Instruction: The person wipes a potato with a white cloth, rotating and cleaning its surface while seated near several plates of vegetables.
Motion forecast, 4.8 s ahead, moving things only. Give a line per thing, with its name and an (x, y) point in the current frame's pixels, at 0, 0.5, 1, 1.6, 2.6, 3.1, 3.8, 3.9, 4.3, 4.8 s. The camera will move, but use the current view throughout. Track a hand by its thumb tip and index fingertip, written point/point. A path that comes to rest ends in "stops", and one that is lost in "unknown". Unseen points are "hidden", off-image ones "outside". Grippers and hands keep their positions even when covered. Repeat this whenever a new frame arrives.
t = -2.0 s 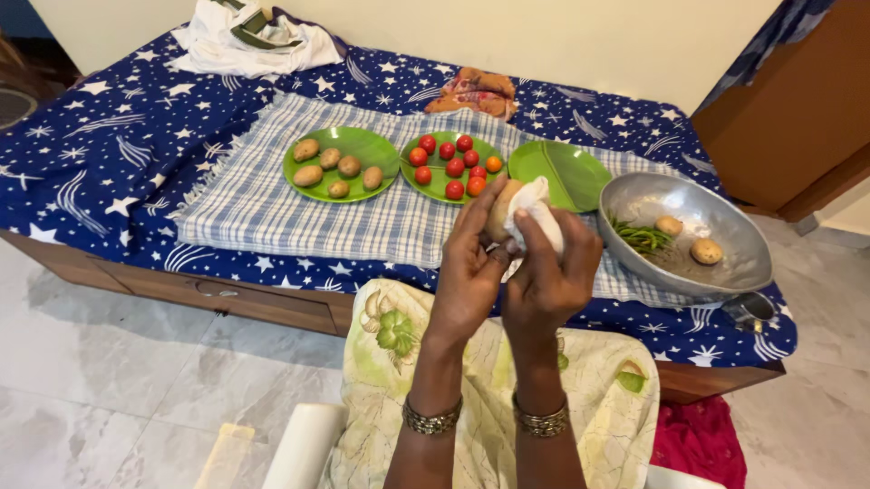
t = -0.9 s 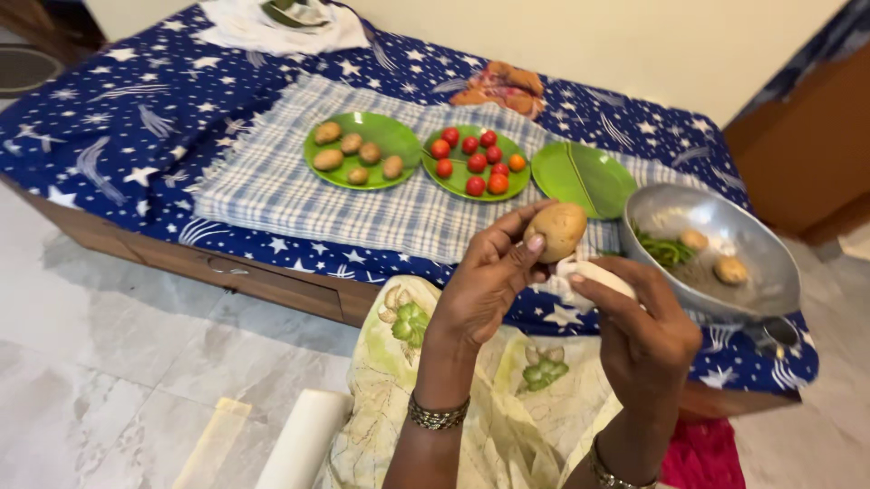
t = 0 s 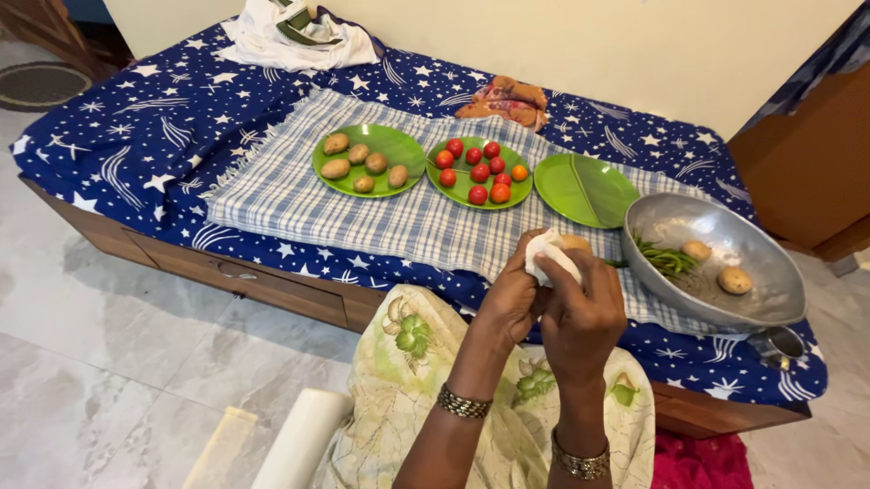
light brown potato: (570, 253) (548, 249) (538, 261) (541, 259) (559, 267) (552, 263) (534, 258) (535, 260) (527, 261) (540, 266)
small white wiping cloth: (549, 257) (563, 261) (566, 262) (575, 270) (592, 263) (583, 259) (590, 266) (579, 266) (587, 265) (577, 264)
left hand: (548, 254)/(553, 234) (534, 240)/(555, 228) (507, 242)/(534, 245) (516, 242)/(539, 247) (542, 244)/(568, 259) (538, 247)/(543, 250) (512, 243)/(534, 228) (512, 243)/(532, 232) (524, 240)/(527, 236) (538, 243)/(543, 246)
right hand: (561, 290)/(545, 262) (574, 292)/(558, 267) (574, 287)/(564, 263) (582, 286)/(573, 261) (592, 289)/(596, 255) (581, 288)/(576, 257) (592, 291)/(585, 259) (583, 292)/(576, 262) (591, 289)/(583, 258) (581, 288)/(576, 258)

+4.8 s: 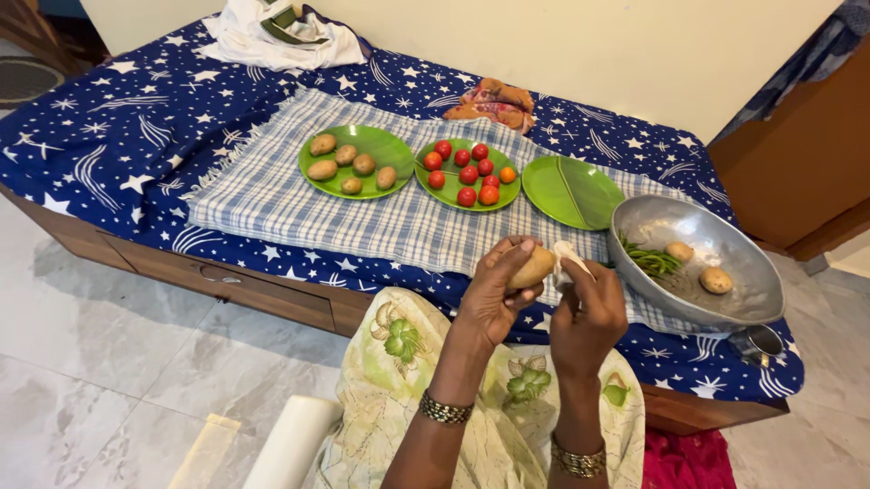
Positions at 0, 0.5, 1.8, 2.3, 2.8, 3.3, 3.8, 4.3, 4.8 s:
light brown potato: (530, 266) (525, 269) (506, 249) (516, 272) (520, 268) (517, 272) (509, 262) (507, 264) (495, 252)
small white wiping cloth: (567, 264) (557, 265) (518, 264) (543, 266) (543, 263) (540, 262) (529, 267) (528, 267) (512, 268)
left hand: (528, 243)/(532, 246) (520, 239)/(528, 250) (487, 232)/(524, 243) (502, 238)/(528, 262) (495, 232)/(525, 250) (506, 237)/(519, 262) (497, 241)/(509, 242) (505, 240)/(511, 246) (476, 238)/(504, 248)
right hand: (571, 287)/(566, 257) (561, 291)/(560, 255) (517, 301)/(510, 262) (541, 292)/(543, 255) (545, 284)/(546, 251) (543, 293)/(540, 252) (531, 297)/(525, 259) (523, 298)/(522, 259) (507, 295)/(507, 260)

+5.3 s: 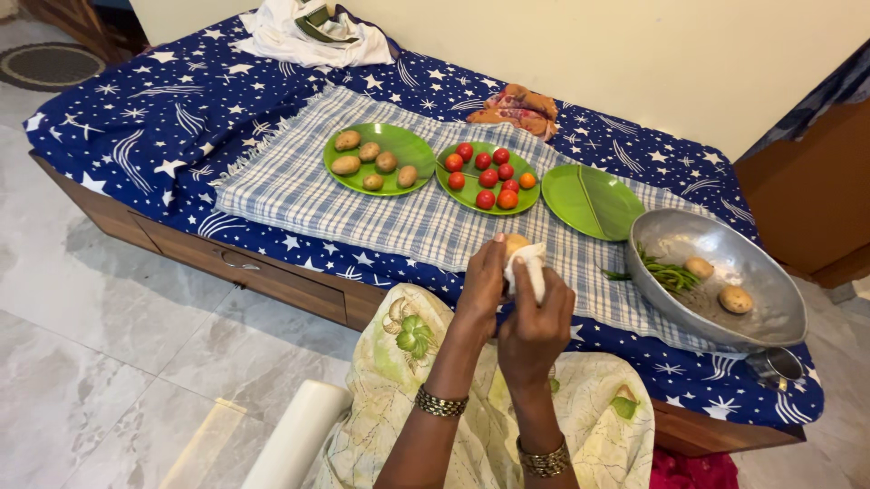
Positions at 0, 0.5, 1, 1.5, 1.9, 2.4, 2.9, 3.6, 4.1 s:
light brown potato: (514, 250) (532, 255) (538, 266) (537, 269) (537, 263) (532, 258) (533, 257) (545, 268) (558, 261)
small white wiping cloth: (527, 268) (547, 268) (566, 272) (558, 273) (561, 269) (552, 270) (555, 270) (572, 272) (582, 273)
left hand: (497, 235)/(521, 245) (533, 262)/(533, 241) (531, 267)/(536, 248) (524, 250)/(540, 254) (526, 250)/(540, 243) (535, 265)/(519, 242) (541, 262)/(531, 236) (559, 298)/(545, 250) (562, 287)/(556, 236)
right hand: (527, 297)/(523, 261) (540, 297)/(537, 261) (563, 292)/(568, 256) (556, 293)/(566, 256) (554, 292)/(557, 254) (545, 299)/(546, 260) (555, 298)/(551, 259) (570, 301)/(571, 259) (578, 302)/(582, 260)

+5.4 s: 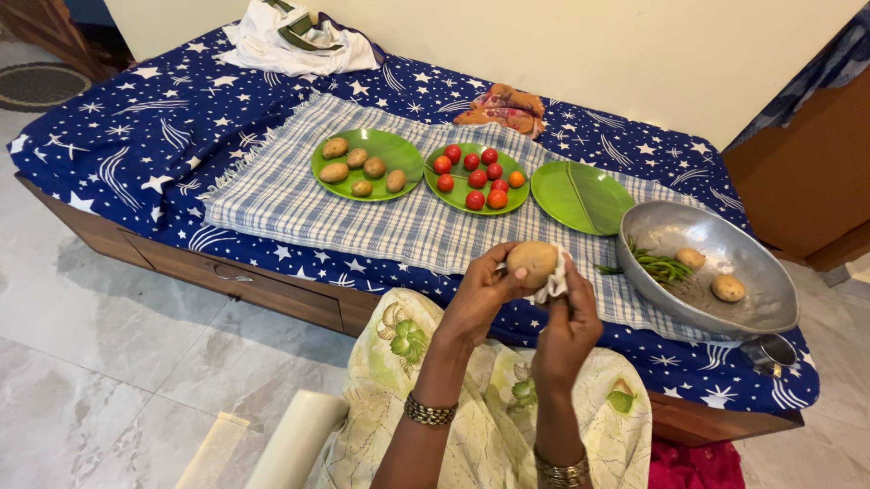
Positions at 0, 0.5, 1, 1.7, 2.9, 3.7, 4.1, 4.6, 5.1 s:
left hand: (529, 269)/(530, 249) (529, 273)/(530, 251) (528, 270)/(524, 239) (539, 280)/(536, 246) (525, 261)/(538, 261) (537, 282)/(535, 235) (525, 261)/(543, 233) (537, 271)/(539, 246) (514, 253)/(546, 249)
right hand: (554, 289)/(564, 256) (554, 290)/(561, 253) (553, 287)/(561, 256) (561, 299)/(556, 256) (550, 296)/(551, 258) (562, 300)/(571, 259) (545, 298)/(540, 261) (549, 301)/(547, 260) (550, 299)/(553, 254)

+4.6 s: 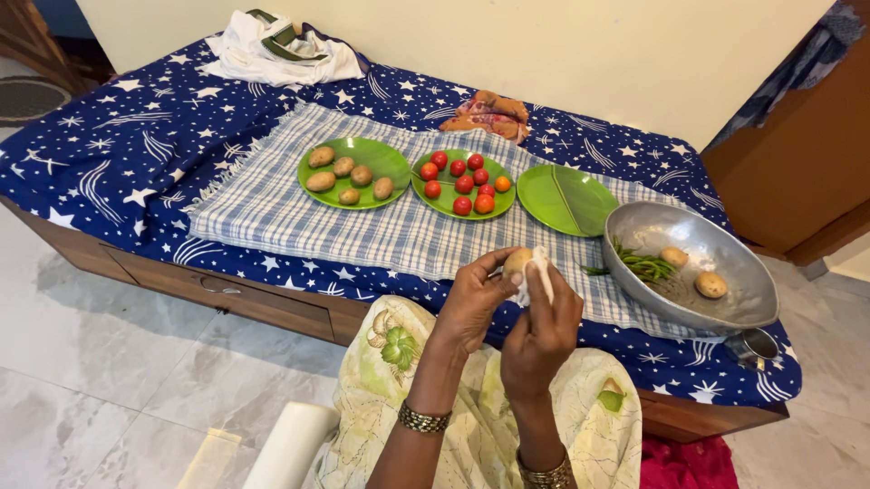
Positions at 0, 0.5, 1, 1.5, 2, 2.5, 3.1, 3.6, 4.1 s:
small white wiping cloth: (537, 277) (542, 270) (542, 277) (546, 276) (539, 276) (537, 285) (545, 288) (548, 293) (541, 294)
left hand: (523, 275)/(525, 250) (500, 257)/(531, 253) (517, 279)/(522, 260) (526, 297)/(527, 253) (525, 301)/(519, 245) (521, 310)/(530, 256) (514, 279)/(526, 254) (527, 285)/(514, 259) (520, 274)/(531, 244)
right hand: (536, 304)/(532, 264) (536, 302)/(538, 257) (544, 294)/(548, 262) (548, 292)/(551, 263) (541, 297)/(542, 268) (543, 292)/(551, 267) (555, 288)/(558, 264) (557, 288)/(561, 264) (550, 287)/(554, 262)

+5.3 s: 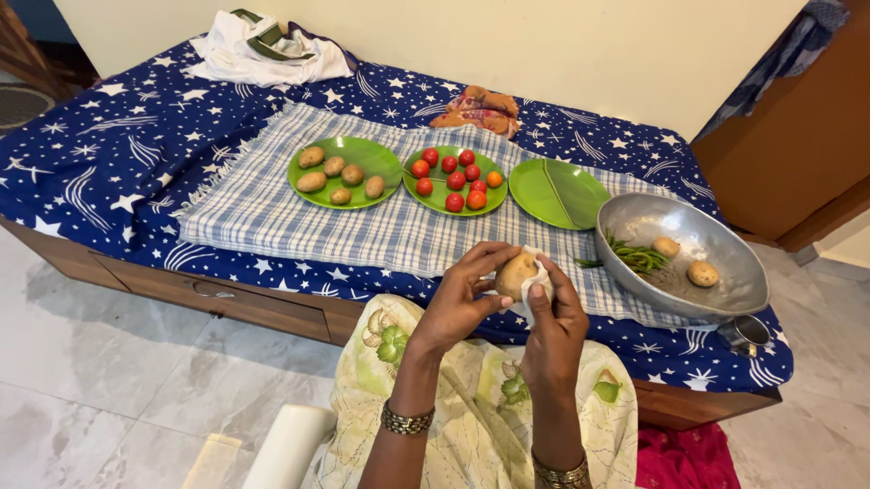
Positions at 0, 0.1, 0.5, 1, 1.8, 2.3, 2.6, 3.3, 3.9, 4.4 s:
light brown potato: (517, 274) (519, 278) (518, 278) (509, 276) (497, 274) (510, 286) (502, 258) (503, 262) (509, 281) (494, 267)
small white wiping cloth: (536, 287) (543, 288) (553, 285) (518, 277) (530, 281) (543, 284) (520, 280) (527, 284) (539, 287) (509, 283)
left hand: (513, 304)/(524, 252) (512, 307)/(525, 254) (521, 300)/(525, 254) (488, 271)/(514, 262) (472, 257)/(498, 254) (507, 284)/(524, 260) (501, 267)/(502, 236) (497, 262)/(503, 235) (495, 262)/(518, 259) (485, 259)/(496, 253)
right hand: (537, 288)/(540, 261) (548, 284)/(548, 265) (554, 286)/(570, 266) (503, 293)/(517, 276) (527, 288)/(541, 269) (545, 283)/(545, 267) (514, 287)/(525, 269) (523, 286)/(531, 268) (541, 282)/(538, 269) (507, 288)/(518, 269)

